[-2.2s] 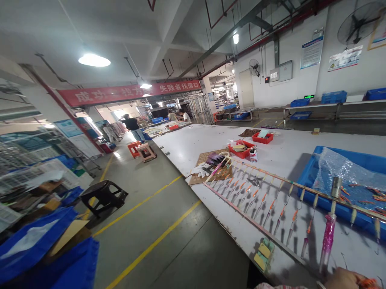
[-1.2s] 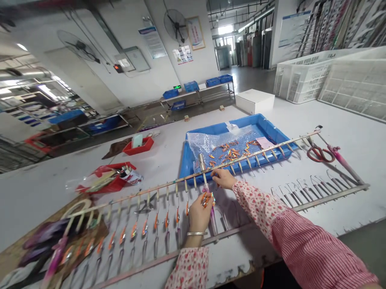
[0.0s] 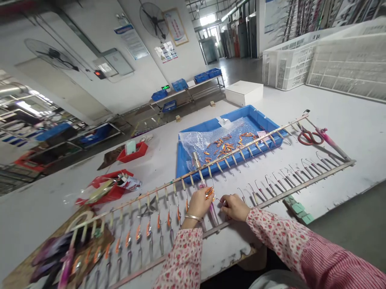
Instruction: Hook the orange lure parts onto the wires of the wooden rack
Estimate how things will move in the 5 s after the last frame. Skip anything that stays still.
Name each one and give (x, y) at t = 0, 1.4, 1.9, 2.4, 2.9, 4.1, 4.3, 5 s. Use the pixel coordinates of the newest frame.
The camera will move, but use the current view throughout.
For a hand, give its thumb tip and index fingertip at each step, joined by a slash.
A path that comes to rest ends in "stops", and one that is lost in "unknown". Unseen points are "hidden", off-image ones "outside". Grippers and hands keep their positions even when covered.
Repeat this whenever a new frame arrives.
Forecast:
handful of orange lure parts: (209, 193) (211, 196) (217, 203) (213, 192) (216, 187) (220, 193) (220, 193) (222, 195)
orange lure part: (213, 193) (216, 195) (219, 198) (217, 188) (220, 184) hidden hidden hidden
left hand: (212, 193)/(213, 192) (216, 193)/(216, 191) (226, 202)/(226, 201) (220, 190)/(220, 190) (221, 185)/(220, 182) (225, 193)/(227, 192) (225, 192)/(225, 190) (231, 194)/(229, 189)
right hand: (223, 209)/(220, 206) (223, 209)/(222, 206) (221, 189)/(221, 192) (221, 173)/(220, 174) (219, 172)/(216, 171) (232, 207)/(231, 204) (232, 207)/(231, 205) (233, 183)/(233, 187)

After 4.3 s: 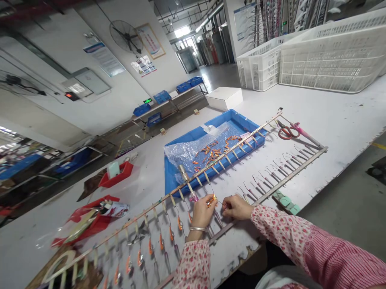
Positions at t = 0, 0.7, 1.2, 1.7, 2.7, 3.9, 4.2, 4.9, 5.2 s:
handful of orange lure parts: (210, 201) (212, 204) (213, 195) (214, 188) (219, 194) (219, 197) (217, 194) (220, 181) (223, 183)
orange lure part: (215, 197) (217, 196) (217, 190) (218, 184) hidden hidden hidden hidden hidden
orange lure part: hidden hidden hidden hidden (223, 192) (223, 193) (222, 190) (223, 178) (225, 180)
left hand: (215, 200)/(216, 198) (220, 201)/(219, 197) (218, 191)/(218, 189) (219, 186)/(219, 183) (224, 193)/(225, 195) (229, 197)/(228, 192) (224, 190)/(225, 190) (226, 178)/(226, 179) (227, 180)/(228, 182)
right hand: (224, 214)/(223, 212) (220, 190)/(222, 193) (218, 173)/(216, 173) (216, 175)/(212, 174) (233, 203)/(231, 202) (224, 188)/(225, 191) (225, 183)/(227, 187) (222, 169)/(218, 168) (223, 167)/(220, 165)

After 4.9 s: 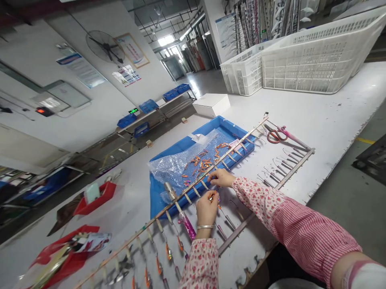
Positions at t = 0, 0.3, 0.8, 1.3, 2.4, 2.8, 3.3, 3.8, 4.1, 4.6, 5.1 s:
handful of orange lure parts: (211, 197) (213, 199) (216, 201) (217, 204) (216, 208) (220, 199) (217, 191) (220, 188) (218, 187) (220, 189) (223, 192)
orange lure part: (214, 193) (216, 195) hidden hidden hidden hidden (228, 199) (228, 199) (228, 199) (228, 199) hidden
orange lure part: hidden hidden (223, 202) (223, 204) (222, 203) (225, 195) (221, 186) (224, 184) (222, 183) hidden hidden
left hand: (217, 194)/(217, 194) (218, 196)/(219, 197) (223, 198)/(224, 204) (223, 200)/(225, 203) (227, 206)/(226, 201) (228, 197)/(226, 195) (223, 187)/(223, 186) (227, 185)/(226, 185) (225, 184)/(225, 185) (227, 186)/(228, 189) (230, 190)/(231, 194)
right hand: (212, 183)/(208, 182) (213, 181)/(209, 179) (236, 212)/(231, 208) (234, 215)/(233, 211) (224, 199)/(227, 202) (227, 189)/(229, 192) (220, 175)/(216, 174) (221, 174)/(217, 175) (221, 174)/(217, 175) (228, 184)/(230, 183) (241, 206)/(241, 203)

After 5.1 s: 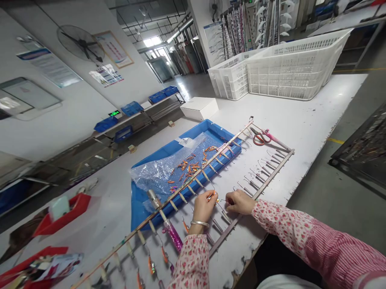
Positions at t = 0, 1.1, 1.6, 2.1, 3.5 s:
handful of orange lure parts: (209, 197) (215, 198) (210, 189) (211, 184) (222, 190)
orange lure part: (216, 197) (218, 195) (214, 184) (215, 181) hidden
left hand: (216, 194)/(217, 198) (222, 198)/(221, 189) (216, 185)/(218, 184) (217, 181)/(217, 181) (226, 187)/(227, 192)
right hand: (228, 209)/(228, 206) (218, 190)/(219, 193) (216, 170)/(216, 172) (213, 172)/(209, 172) (235, 198)/(235, 195)

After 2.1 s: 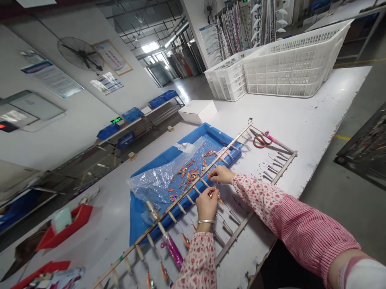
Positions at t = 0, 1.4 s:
handful of orange lure parts: (211, 193) (222, 199)
left hand: (217, 190)/(216, 190) (226, 196)/(228, 201)
right hand: (213, 180)/(209, 180) (236, 207)/(237, 204)

